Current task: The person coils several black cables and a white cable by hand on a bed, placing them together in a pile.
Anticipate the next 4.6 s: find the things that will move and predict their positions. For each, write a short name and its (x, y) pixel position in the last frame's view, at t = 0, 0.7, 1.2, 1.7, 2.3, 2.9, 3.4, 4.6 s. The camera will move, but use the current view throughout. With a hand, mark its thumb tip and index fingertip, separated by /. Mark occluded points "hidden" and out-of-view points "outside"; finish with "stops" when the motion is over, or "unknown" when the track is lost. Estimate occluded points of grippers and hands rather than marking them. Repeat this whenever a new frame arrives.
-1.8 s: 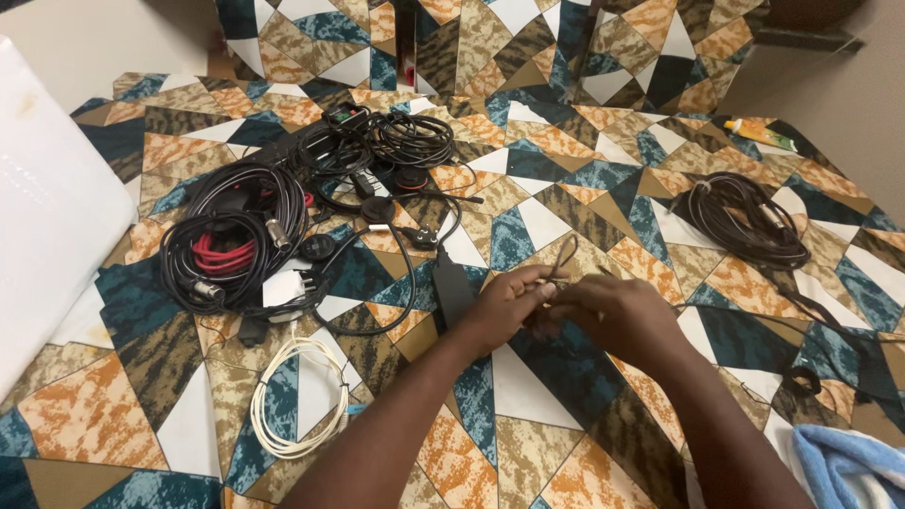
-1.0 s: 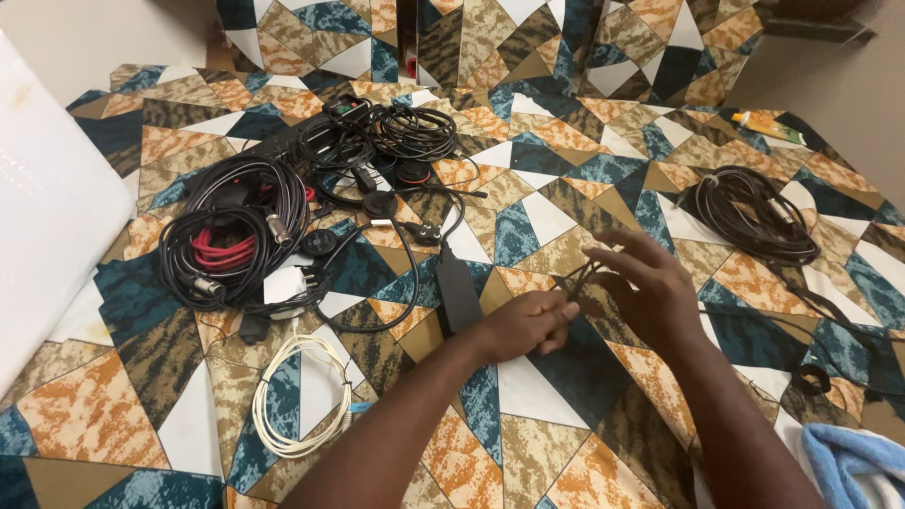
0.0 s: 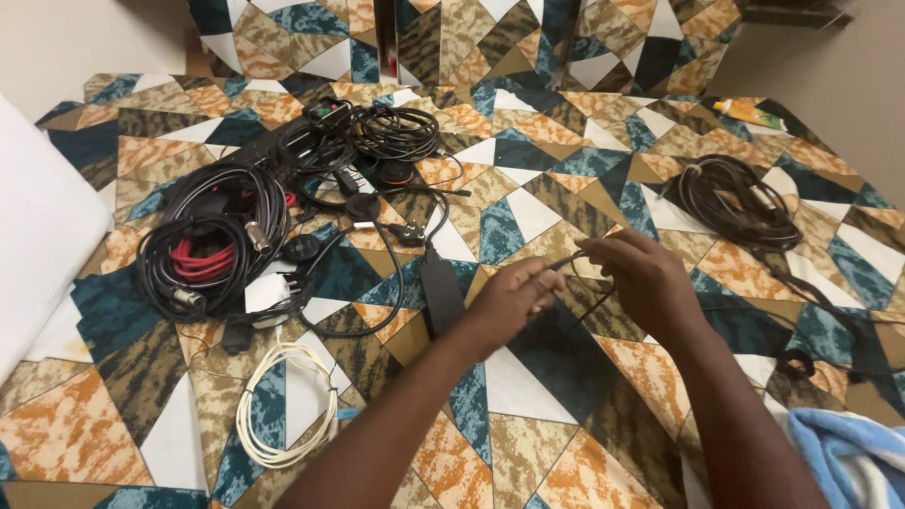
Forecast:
black power adapter with cable: (444, 293) (480, 269) (451, 265) (475, 263) (511, 274) (524, 290) (494, 278) (495, 269)
left hand: (554, 272)/(563, 290) (504, 179)/(509, 194) (438, 153)/(447, 150) (470, 125)/(489, 136) (535, 149)/(555, 156) (601, 208)/(613, 227) (527, 170)/(532, 193) (512, 143)/(529, 160)
right hand: (606, 260)/(583, 247) (746, 207)/(749, 204) (723, 188)/(723, 184) (680, 208)/(669, 210) (583, 296)/(573, 299) (616, 217)/(625, 205) (733, 180)/(733, 165) (605, 263)/(596, 267)

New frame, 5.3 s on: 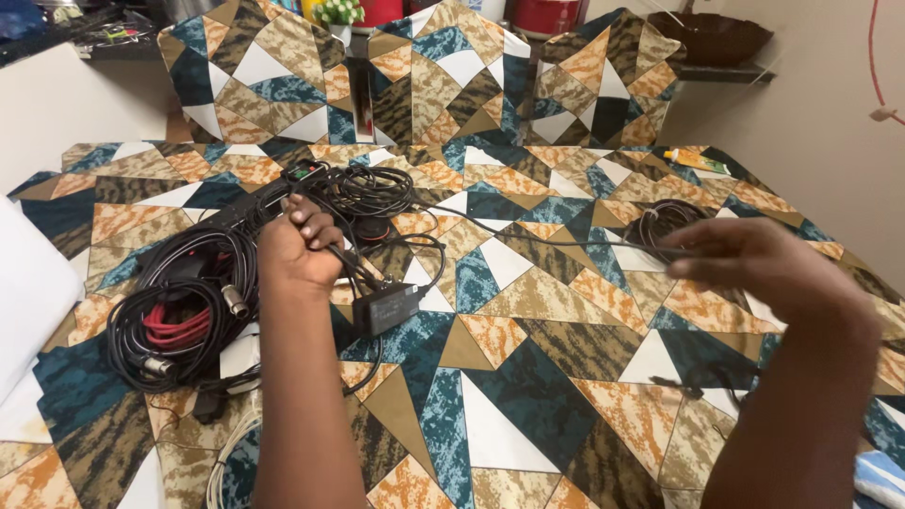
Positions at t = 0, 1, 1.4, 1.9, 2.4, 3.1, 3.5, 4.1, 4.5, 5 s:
black power adapter with cable: (385, 304) (494, 330) (494, 341) (480, 338) (443, 315) (451, 323) (477, 328) (479, 328) (477, 332) (512, 340)
left hand: (290, 195)/(298, 198) (542, 233)/(557, 256) (545, 249)/(560, 278) (526, 245)/(532, 276) (441, 199)/(447, 221) (457, 199)/(471, 222) (486, 192)/(503, 219) (518, 204)/(529, 231) (539, 227)/(546, 262) (535, 239)/(549, 260)
right hand: (670, 263)/(667, 248) (557, 274)/(549, 258) (608, 242)/(614, 232) (654, 223)/(657, 214) (689, 222)/(688, 215) (586, 317)/(592, 302) (547, 345)/(558, 333) (547, 341)/(585, 346) (560, 260)/(552, 242) (631, 257)/(623, 246)

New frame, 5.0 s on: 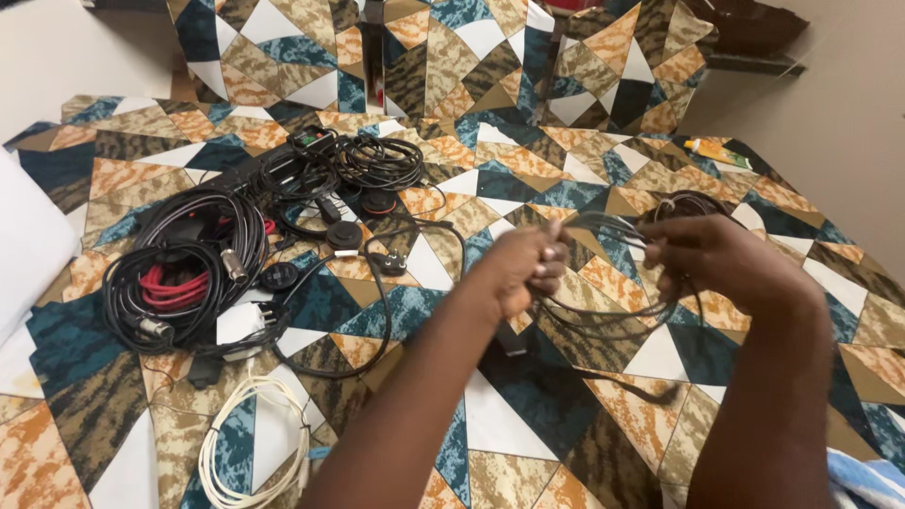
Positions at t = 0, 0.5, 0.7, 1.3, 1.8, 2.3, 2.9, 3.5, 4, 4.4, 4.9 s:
black power adapter with cable: (520, 322) (534, 336) (536, 337) (542, 336) (541, 337) (541, 338) (539, 329) (539, 328) (489, 290) (520, 308) (511, 309)
left hand: (551, 220)/(565, 243) (558, 261)/(559, 267) (553, 262)/(555, 267) (564, 253)/(568, 259) (571, 248)/(578, 252) (557, 220)/(581, 234) (540, 224)/(552, 229) (591, 219)/(607, 227) (509, 159)/(518, 140) (605, 207)/(617, 208) (601, 233)/(611, 261)
right hand: (650, 246)/(642, 234) (616, 266)/(616, 260) (610, 266)/(611, 267) (621, 254)/(614, 270) (623, 256)/(615, 259) (681, 220)/(670, 217) (844, 227)/(860, 224) (634, 240)/(653, 189) (638, 246)/(638, 243) (610, 261)/(596, 251) (642, 222)/(653, 220)

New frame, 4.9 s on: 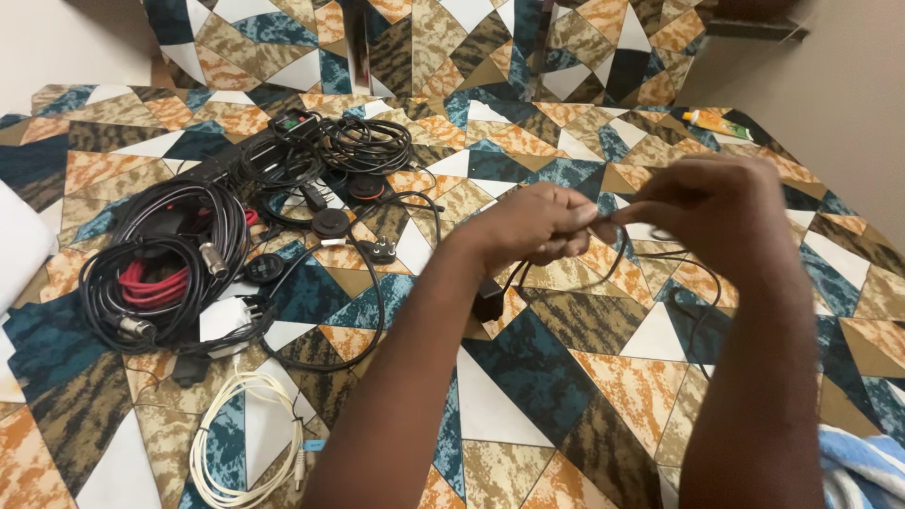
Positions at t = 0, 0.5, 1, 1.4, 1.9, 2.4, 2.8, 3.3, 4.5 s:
black power adapter with cable: (495, 293) (465, 275) (454, 264) (475, 270) (492, 284) (505, 294) (502, 288) (492, 280) (503, 288)
left hand: (589, 210)/(600, 240) (505, 165)/(508, 177) (452, 129)/(458, 140) (460, 128)/(480, 139) (526, 146)/(544, 158) (593, 183)/(593, 217) (583, 190)/(589, 220) (537, 155)/(531, 182) (566, 150)/(580, 182)
right hand: (632, 198)/(644, 195) (696, 203)/(701, 184) (695, 191)/(701, 177) (585, 242)/(589, 244) (550, 267)/(515, 269) (600, 208)/(607, 196) (630, 211)/(621, 194) (630, 241)/(626, 216) (557, 242)/(550, 234)

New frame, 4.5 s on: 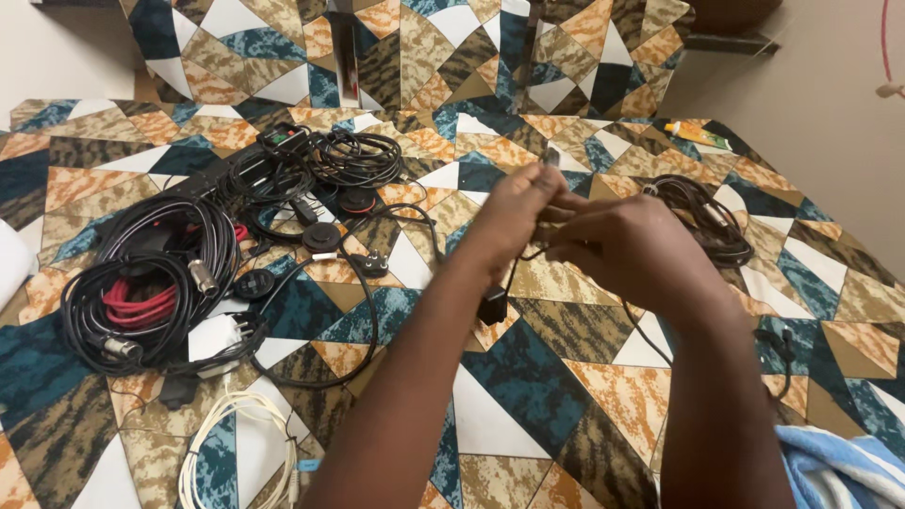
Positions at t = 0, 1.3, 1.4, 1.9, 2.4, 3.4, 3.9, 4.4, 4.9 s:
black power adapter with cable: (496, 297) (450, 267) (458, 271) (471, 271) (469, 273) (500, 307) (484, 285) stops
left hand: (554, 160)/(569, 191) (457, 137)/(463, 164) (459, 136)/(467, 164) (458, 124)/(479, 147) (448, 123)/(472, 150) (598, 207)/(601, 250) (534, 167)/(531, 209) (513, 150)/(508, 183) (509, 144)/(504, 182)
right hand: (548, 251)/(541, 243) (700, 189)/(716, 189) (661, 205)/(676, 211) (575, 273)/(541, 271) (546, 284)/(534, 290) (646, 241)/(641, 222) (644, 222)/(629, 187) (617, 190)/(601, 184) (590, 198)/(562, 193)

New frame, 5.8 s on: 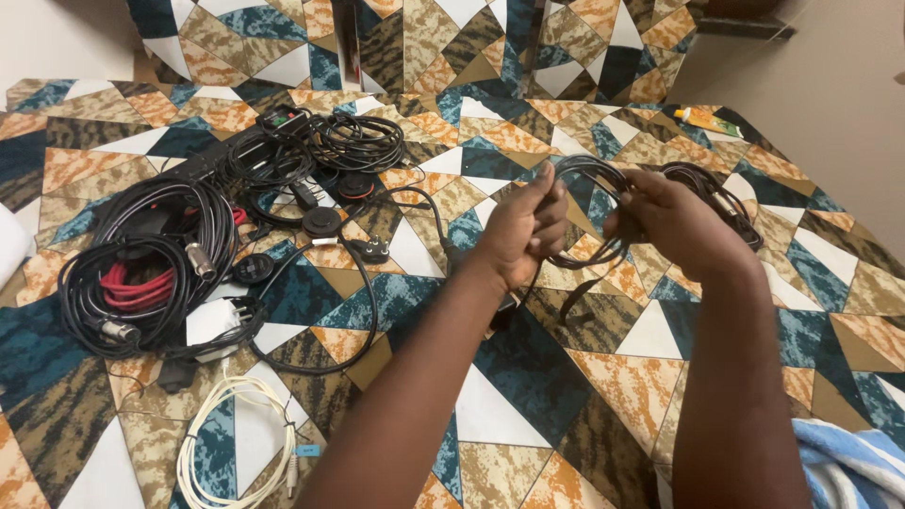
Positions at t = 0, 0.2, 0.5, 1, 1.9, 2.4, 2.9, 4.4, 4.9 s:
black power adapter with cable: (523, 290) (522, 292) (518, 291) (511, 292) (558, 305) (517, 302) (480, 313) (487, 323) (482, 327)
left hand: (545, 165)/(555, 199) (533, 164)/(551, 191) (516, 164)/(538, 185) (534, 171)/(552, 194) (614, 182)/(617, 222) (485, 247)/(487, 272) (409, 287)/(430, 305) (445, 277)/(469, 306) (438, 297)/(464, 279)
right hand: (625, 197)/(603, 197) (631, 196)/(611, 194) (609, 197)/(601, 216) (618, 193)/(609, 197) (696, 205)/(683, 220) (544, 267)/(533, 270) (483, 287)/(477, 276) (520, 290)/(512, 289) (507, 299)/(501, 293)

